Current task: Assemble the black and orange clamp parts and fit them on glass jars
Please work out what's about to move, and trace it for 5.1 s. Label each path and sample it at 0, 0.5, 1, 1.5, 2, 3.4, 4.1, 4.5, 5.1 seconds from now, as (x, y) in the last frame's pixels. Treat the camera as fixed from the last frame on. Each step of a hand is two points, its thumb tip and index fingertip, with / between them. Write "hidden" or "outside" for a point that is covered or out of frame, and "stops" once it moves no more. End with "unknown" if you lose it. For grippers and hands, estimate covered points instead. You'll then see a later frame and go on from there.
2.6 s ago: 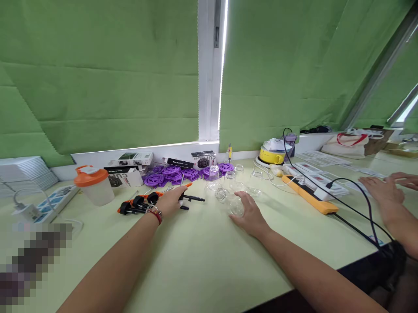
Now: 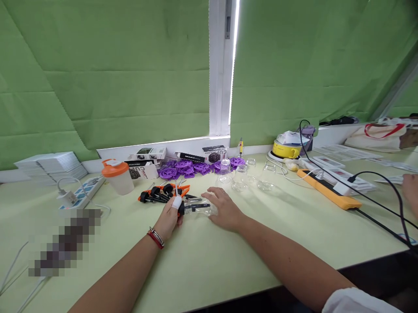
right hand: (214, 216)/(202, 197) (211, 220)/(204, 198) (211, 221)/(204, 202) (207, 220)/(207, 196) (207, 210)/(208, 189) (210, 214)/(208, 195) (211, 216)/(207, 193) (211, 211)/(205, 203) (211, 221)/(209, 192)

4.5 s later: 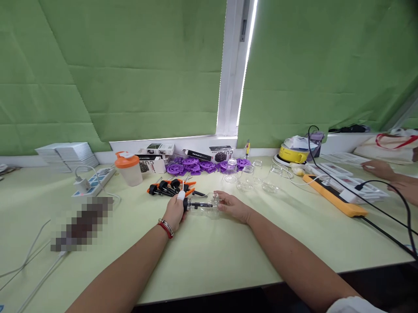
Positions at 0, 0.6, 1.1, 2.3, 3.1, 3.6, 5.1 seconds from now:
right hand: (217, 206)/(211, 199) (216, 216)/(215, 189) (217, 202)/(209, 204) (216, 215)/(213, 191) (216, 215)/(213, 188) (217, 205)/(210, 199) (215, 214)/(211, 190)

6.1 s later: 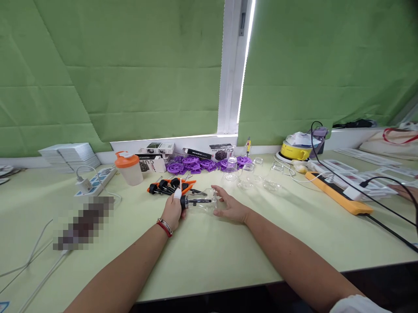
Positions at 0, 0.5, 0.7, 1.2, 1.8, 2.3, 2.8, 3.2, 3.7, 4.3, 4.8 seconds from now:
clear glass jar: (204, 202) (204, 204) (204, 204) (204, 202) (205, 203) (205, 203) (205, 204) (205, 202) (219, 186) (211, 177) (211, 175)
black and orange spout cap: (184, 202) (185, 203) (185, 203) (184, 202) (185, 203) (185, 203) (185, 203) (186, 202) (215, 170) (211, 163) (211, 163)
black and orange spout cap: (187, 188) (187, 188) (187, 188) (187, 188) (187, 188) (187, 188) (187, 188) (187, 188) (185, 188) (189, 192) (193, 198)
left hand: (181, 188)/(186, 200) (182, 189)/(186, 200) (181, 189)/(186, 202) (181, 188)/(187, 200) (183, 189)/(187, 201) (182, 188)/(189, 200) (183, 189)/(188, 199) (183, 189)/(186, 199) (189, 198)/(188, 184) (189, 202)/(192, 190) (190, 203)/(197, 193)
right hand: (215, 213)/(212, 186) (215, 206)/(209, 197) (216, 199)/(209, 202) (215, 215)/(211, 189) (215, 210)/(211, 190) (215, 209)/(210, 193) (215, 209)/(210, 193) (214, 213)/(210, 186) (217, 195)/(224, 183) (209, 184)/(217, 174) (222, 189)/(222, 175)

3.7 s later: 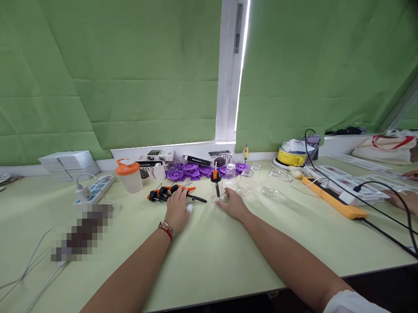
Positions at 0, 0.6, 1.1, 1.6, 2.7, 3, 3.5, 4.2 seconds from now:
clear glass jar: (219, 192) (211, 183) stops
clear glass jar: (245, 182) (245, 182) (245, 182) (245, 183) (213, 202) stops
black and orange spout cap: (186, 195) (190, 198) (193, 205) (196, 208) (193, 203) (194, 203) stops
left hand: (189, 205)/(188, 190) (190, 209)/(193, 197) (191, 210)/(198, 199) (196, 214)/(199, 201) (194, 210)/(196, 195) (196, 211)/(198, 196) stops
right hand: (217, 201)/(224, 189) (209, 191)/(217, 181) (222, 195)/(222, 181) (237, 190)/(249, 182) (229, 205)/(216, 190) (226, 208)/(213, 192) (223, 212)/(215, 190) (224, 199)/(222, 194)

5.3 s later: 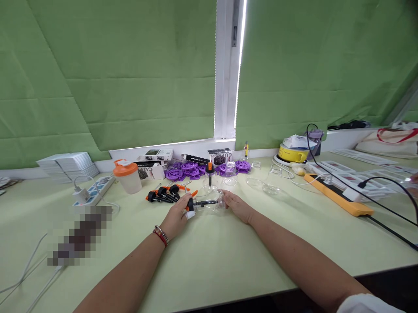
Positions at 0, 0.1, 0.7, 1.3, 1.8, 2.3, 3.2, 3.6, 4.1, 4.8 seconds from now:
right hand: (224, 195)/(216, 192) (222, 199)/(216, 191) (224, 197)/(217, 192) (224, 196)/(217, 191) (224, 196)/(218, 202) (223, 197)/(217, 193) (222, 200)/(217, 192) (224, 194)/(218, 199) (224, 195)/(221, 206) (223, 198)/(216, 188)

